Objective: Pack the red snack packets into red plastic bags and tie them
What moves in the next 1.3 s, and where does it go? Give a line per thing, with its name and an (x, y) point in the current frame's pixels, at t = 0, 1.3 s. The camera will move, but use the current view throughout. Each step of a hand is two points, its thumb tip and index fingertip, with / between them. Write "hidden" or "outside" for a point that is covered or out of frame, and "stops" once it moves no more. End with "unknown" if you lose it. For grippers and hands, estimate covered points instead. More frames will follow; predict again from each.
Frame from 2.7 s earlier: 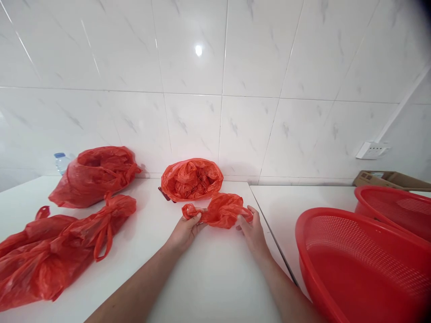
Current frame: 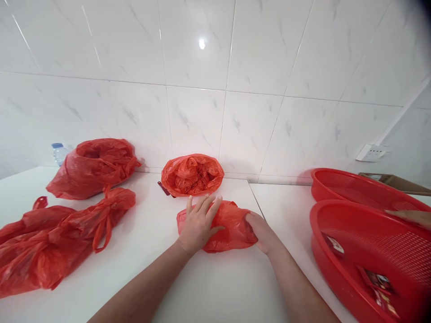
red plastic bag: (226, 228) (227, 245)
left hand: (218, 224)/(218, 212) (197, 246)/(208, 237)
right hand: (243, 214)/(242, 214) (253, 254)/(240, 244)

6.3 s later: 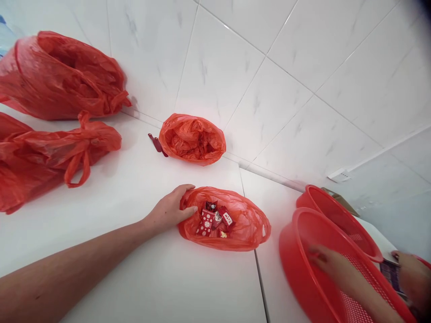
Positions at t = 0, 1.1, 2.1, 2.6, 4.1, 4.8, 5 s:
red plastic bag: (226, 220) (224, 200) (225, 219) (224, 223) (212, 206) (205, 207) (212, 211)
left hand: (195, 206)/(194, 189) (224, 139)/(231, 108) (221, 145)/(223, 114) (227, 181)/(240, 182) (208, 172)/(206, 179) (202, 199)/(207, 184) (204, 226)/(221, 187)
right hand: (316, 244)/(317, 243) (300, 177)/(296, 179) (235, 171)/(224, 154) (245, 157)/(238, 182) (238, 169)/(235, 162) (232, 182)/(229, 183) (230, 183)/(228, 184)

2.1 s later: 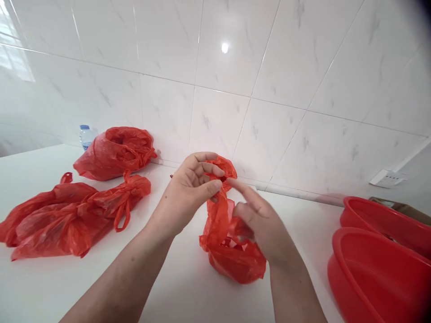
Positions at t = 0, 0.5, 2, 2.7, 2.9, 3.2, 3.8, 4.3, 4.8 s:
red plastic bag: (231, 244) (237, 250) (228, 235) (227, 239) (233, 242) (200, 235) (99, 199) stops
red bag stuffed with spare bags: (224, 169) (224, 169) (224, 169) (224, 169) (224, 169) (224, 169) (224, 169) (224, 169) (213, 177)
left hand: (221, 182)/(218, 159) (235, 210)/(247, 209) (221, 203)/(219, 209) (220, 229)/(223, 214) (228, 260)/(239, 215) (188, 223)/(206, 217) (131, 199)/(136, 179) (207, 190)/(213, 187) (208, 198)/(212, 183)
right hand: (236, 200)/(228, 186) (246, 186)/(246, 209) (247, 195)/(244, 189) (251, 208)/(249, 209) (250, 210)/(248, 211) (250, 211)/(249, 211) (246, 213)/(245, 212) (246, 213)/(245, 213) (233, 211)/(236, 198)

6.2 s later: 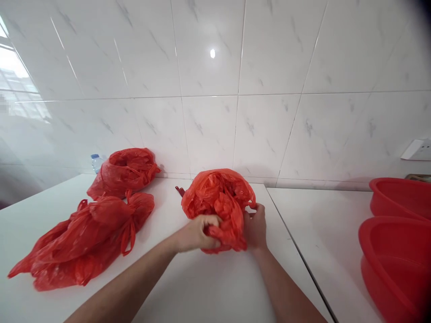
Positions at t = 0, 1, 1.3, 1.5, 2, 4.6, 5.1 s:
red plastic bag with long handles: hidden (267, 216) (243, 219) (253, 222) (277, 206) (262, 224) (248, 264)
crumpled red plastic bag: (226, 233) (269, 258) (245, 265) (237, 250) hidden (201, 213) (201, 213)
red bag stuffed with spare bags: (218, 193) (216, 183) stops
left hand: (219, 245)/(210, 236) (224, 209)/(222, 198) (247, 232)/(234, 205) (233, 218)/(228, 208) unknown
right hand: (247, 210)/(249, 205) (273, 224)/(269, 220) (250, 233)/(247, 225) (255, 226)/(255, 219) (291, 215)/(288, 212) unknown

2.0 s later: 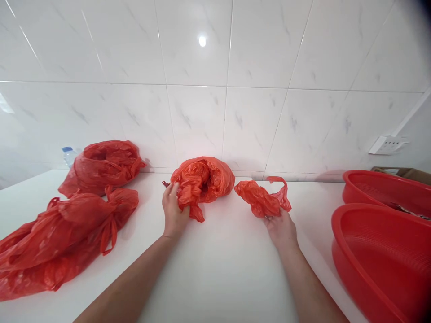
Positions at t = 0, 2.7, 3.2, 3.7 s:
red plastic bag with long handles: (263, 198) (248, 215) (234, 254) (234, 256)

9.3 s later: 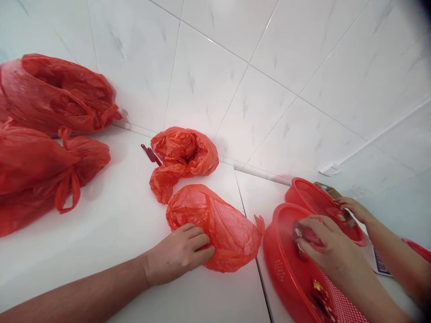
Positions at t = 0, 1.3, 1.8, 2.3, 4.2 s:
bunch of red snack packets: (306, 237) (221, 222) stops
red snack packets: hidden (305, 246) (300, 231) (293, 211) (210, 226)
left hand: (205, 250)/(209, 253) (204, 249)/(215, 242) (203, 248)/(211, 249) (208, 254)/(214, 255) (206, 259)/(209, 263)

